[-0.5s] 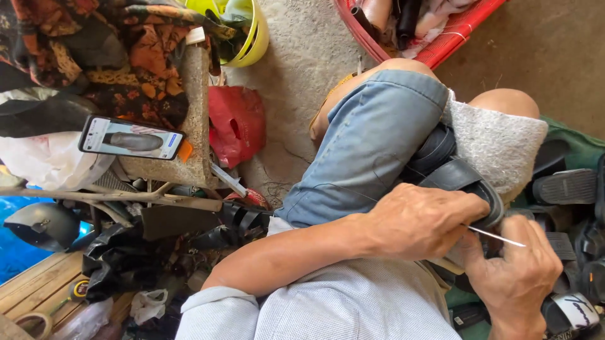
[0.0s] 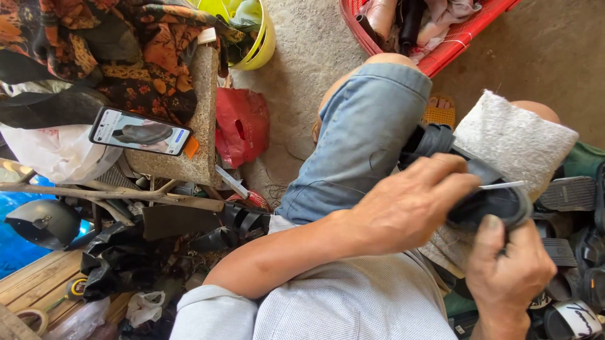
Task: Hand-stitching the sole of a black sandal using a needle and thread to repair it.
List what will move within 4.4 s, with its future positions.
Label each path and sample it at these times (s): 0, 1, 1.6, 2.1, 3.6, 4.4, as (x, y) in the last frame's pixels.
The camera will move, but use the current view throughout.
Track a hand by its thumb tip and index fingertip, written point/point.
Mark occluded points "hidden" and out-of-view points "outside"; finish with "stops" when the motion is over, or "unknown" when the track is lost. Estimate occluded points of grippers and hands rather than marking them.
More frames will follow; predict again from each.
black ALDO sandal: (468, 181) (470, 187) (470, 185) (469, 186) (442, 177) (480, 190)
metal stitching needle (awl): (493, 187) (541, 210) (545, 208) (541, 209) (431, 154) (496, 177)
left hand: (449, 204)/(477, 183) (488, 222)/(525, 211) (493, 219)/(532, 208) (489, 221)/(528, 208) (416, 152)/(434, 148) (472, 175)/(475, 170)
right hand: (494, 220)/(501, 226) (553, 225)/(515, 229) (545, 224)/(529, 222) (539, 222)/(533, 234) (573, 224)/(561, 206) (521, 200)/(525, 191)

